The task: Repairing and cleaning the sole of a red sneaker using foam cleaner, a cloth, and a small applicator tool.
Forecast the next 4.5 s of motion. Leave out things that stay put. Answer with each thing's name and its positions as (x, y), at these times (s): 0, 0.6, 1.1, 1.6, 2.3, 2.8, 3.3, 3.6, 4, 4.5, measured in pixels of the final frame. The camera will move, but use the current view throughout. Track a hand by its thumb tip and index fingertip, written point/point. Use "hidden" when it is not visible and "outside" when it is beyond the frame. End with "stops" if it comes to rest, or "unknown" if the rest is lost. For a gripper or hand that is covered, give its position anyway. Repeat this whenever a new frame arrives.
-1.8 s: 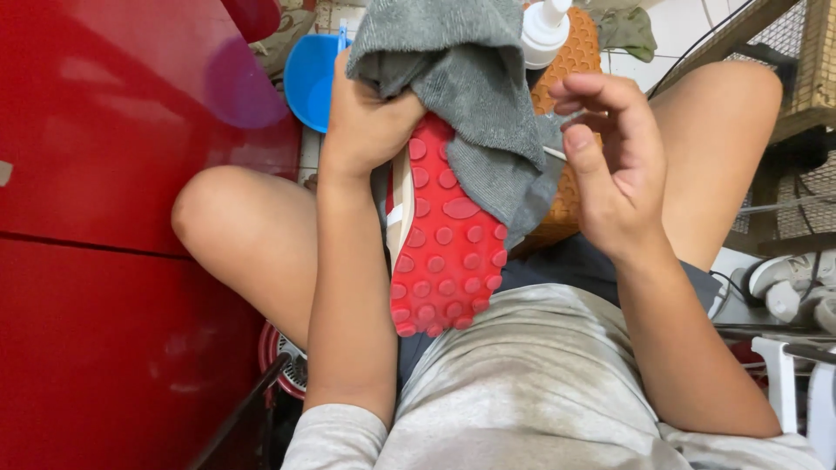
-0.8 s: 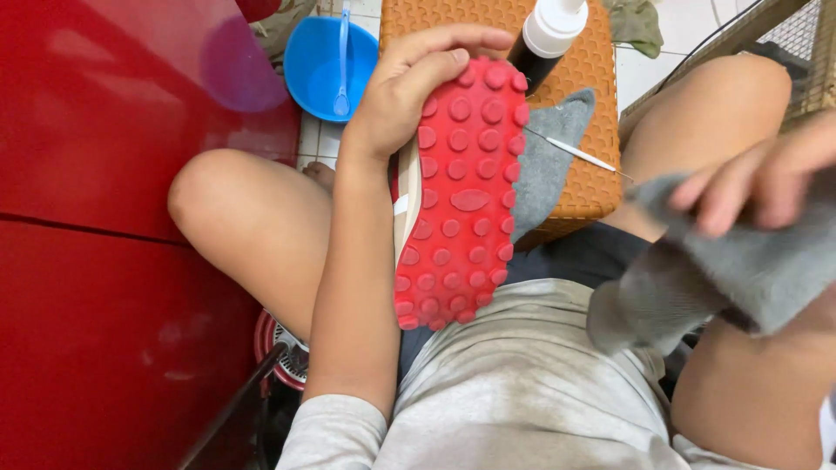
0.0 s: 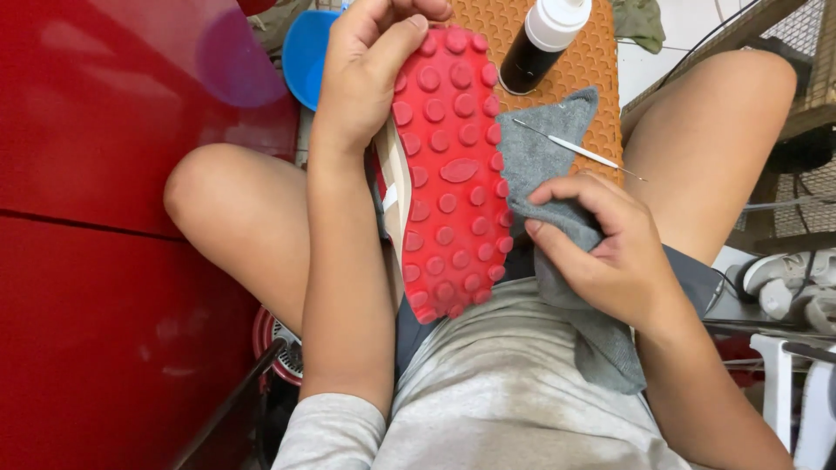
gray microfiber cloth: (577, 281) (530, 240) (518, 241) (525, 236) (489, 248) (513, 229) (522, 187) (528, 188) (545, 287) (485, 232)
left hand: (418, 22)/(438, 11) (425, 19)/(446, 17) (425, 18)/(443, 18) (424, 20)/(441, 23) stops
right hand: (533, 221)/(535, 202) (510, 230)/(499, 206) (502, 236)/(484, 212) (510, 224)/(487, 211) (469, 240)/(469, 214) (488, 214)/(487, 196) (506, 205)/(494, 182) (506, 204)/(486, 179) (509, 216)/(501, 190) (471, 236)/(467, 205)

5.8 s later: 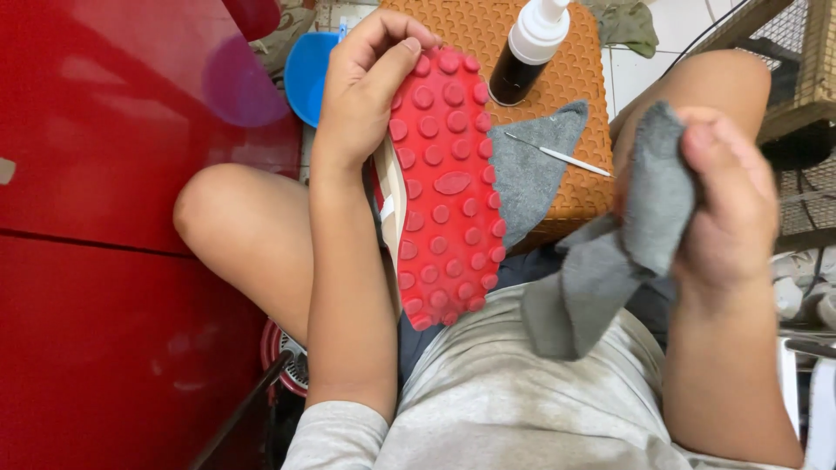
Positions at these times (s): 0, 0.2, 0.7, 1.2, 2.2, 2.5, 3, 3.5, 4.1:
gray microfiber cloth: (620, 242) (565, 250) (567, 242) (556, 153) stops
thin metal applicator tool: (572, 161) (559, 155) (564, 157) (616, 53) (540, 162) stops
black foam cleaner bottle with white pump: (528, 54) (528, 54) (528, 54) (528, 54) (528, 54) (522, 53) (604, 188) (537, 256) (525, 243)
left hand: (412, 44)/(429, 45) (411, 45)/(428, 46) (411, 44)/(425, 46) (411, 45)/(423, 43) (412, 47)/(426, 45) (411, 47)/(425, 46) (412, 45)/(420, 53) (413, 42)/(416, 45) (392, 31)/(370, 74)
right hand: (693, 136)/(661, 135) (573, 155)/(593, 189) (566, 161)/(568, 162) (622, 56)/(625, 41) (542, 85)/(605, 22) (512, 50)/(534, 20) (660, 212)/(615, 125) (501, 284)/(513, 251) (491, 260)/(499, 237)

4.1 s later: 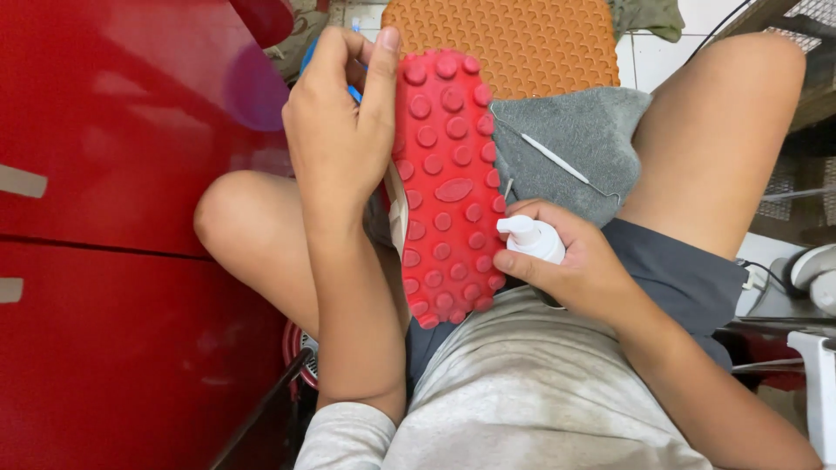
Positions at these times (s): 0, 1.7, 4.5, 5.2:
red-soled sneaker: (447, 189) (462, 153) (450, 147) (451, 146)
black foam cleaner bottle with white pump: (533, 242) (579, 213) (564, 240) (563, 241)
left hand: (388, 36)/(369, 78) (509, 46)/(502, 44) (388, 41)/(406, 61) (401, 35)/(429, 52)
right hand: (498, 259)/(507, 236) (568, 194)/(559, 188) (583, 192)/(542, 228) (576, 195)/(539, 231)

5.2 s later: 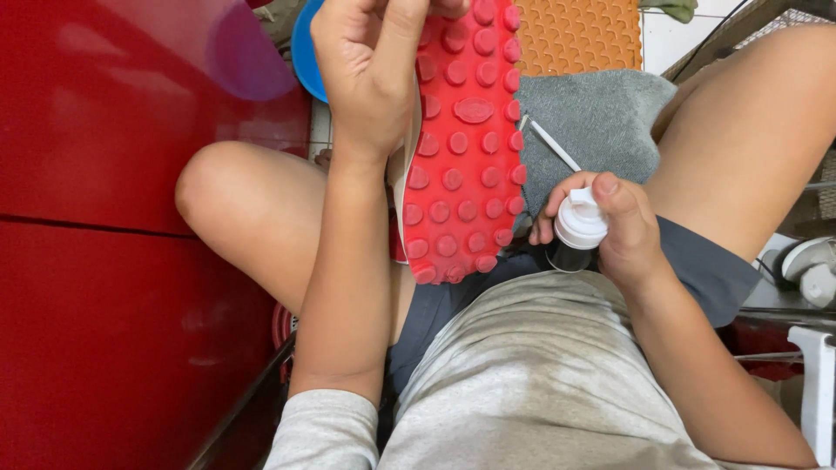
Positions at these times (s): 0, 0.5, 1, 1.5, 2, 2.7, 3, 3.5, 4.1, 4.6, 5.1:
black foam cleaner bottle with white pump: (577, 227) (577, 227) (576, 227) (575, 228) (574, 229) (572, 228) (573, 229) (572, 228) (572, 228) (616, 216) (599, 214)
left hand: outside/(446, 5) outside/(449, 21) outside/(451, 20) outside/(450, 25) outside/(450, 25) outside/(425, 41) outside/(442, 32) outside/(443, 31) outside/(427, 41) outside/(418, 44) outside/(444, 26)
right hand: (595, 178)/(549, 216) (593, 178)/(548, 216) (590, 178)/(547, 216) (588, 182)/(545, 216) (586, 184)/(544, 218) (585, 183)/(542, 217) (584, 184)/(543, 217) (583, 184)/(544, 217) (582, 184)/(543, 217) (583, 234)/(595, 182) (633, 225)/(577, 183)

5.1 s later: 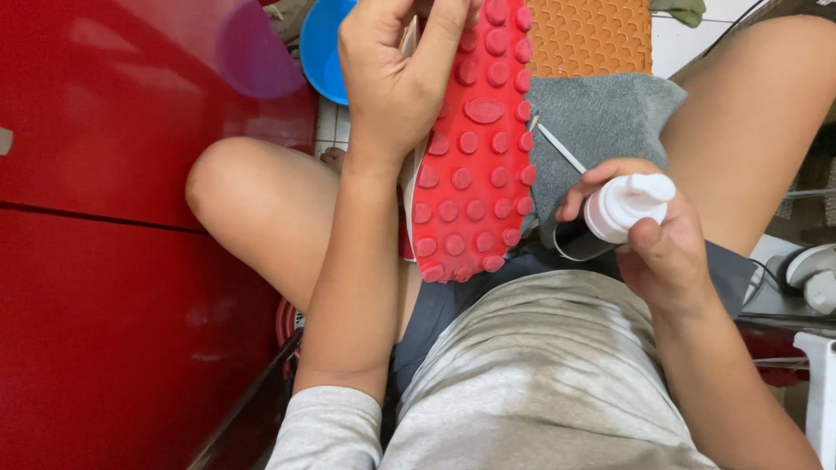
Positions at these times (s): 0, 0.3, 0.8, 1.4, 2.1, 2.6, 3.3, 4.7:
black foam cleaner bottle with white pump: (609, 215) (616, 232) (609, 236) (604, 236) (586, 238) (579, 238) (575, 235) (597, 226)
left hand: outside/(459, 25) outside/(455, 27) outside/(452, 34) outside/(448, 35) outside/(438, 43) outside/(438, 42) outside/(438, 42) outside/(432, 45)
right hand: (644, 226)/(587, 184) (677, 202)/(589, 221) (646, 215)/(582, 228) (636, 214)/(574, 227) (607, 216)/(556, 230) (595, 214)/(548, 230) (588, 211)/(545, 229) (652, 177)/(571, 216)

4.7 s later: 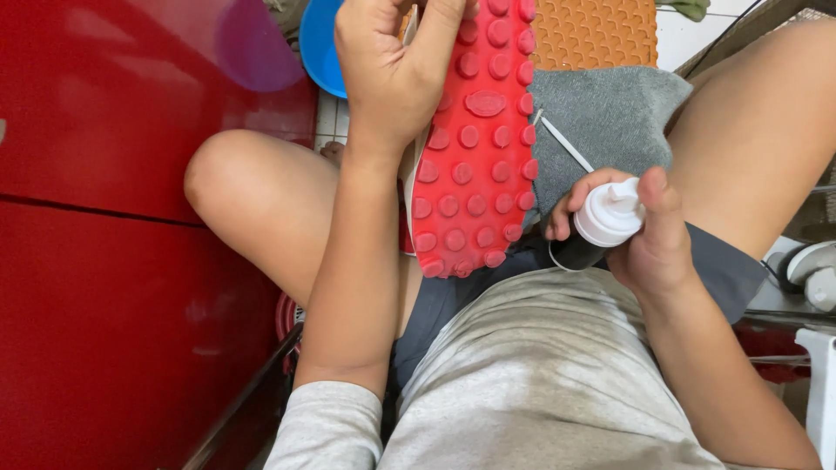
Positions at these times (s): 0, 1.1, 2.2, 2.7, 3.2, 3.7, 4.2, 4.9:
red-soled sneaker: (477, 110) (482, 110) (477, 112) (486, 110) (492, 108) (485, 113) (492, 119) (493, 120)
black foam cleaner bottle with white pump: (598, 222) (580, 223) (601, 238) (599, 249) (599, 245) (583, 234) (567, 230) (598, 221)
left hand: outside/(432, 36) outside/(466, 15) outside/(470, 7) outside/(469, 6) outside/(474, 16) outside/(446, 34) outside/(469, 25) outside/(454, 36)
right hand: (654, 172)/(572, 211) (565, 220)/(544, 185) (669, 198)/(573, 228) (625, 214)/(562, 240) (615, 210)/(557, 227) (574, 220)/(550, 215) (550, 212)/(545, 216) (589, 194)/(572, 207)

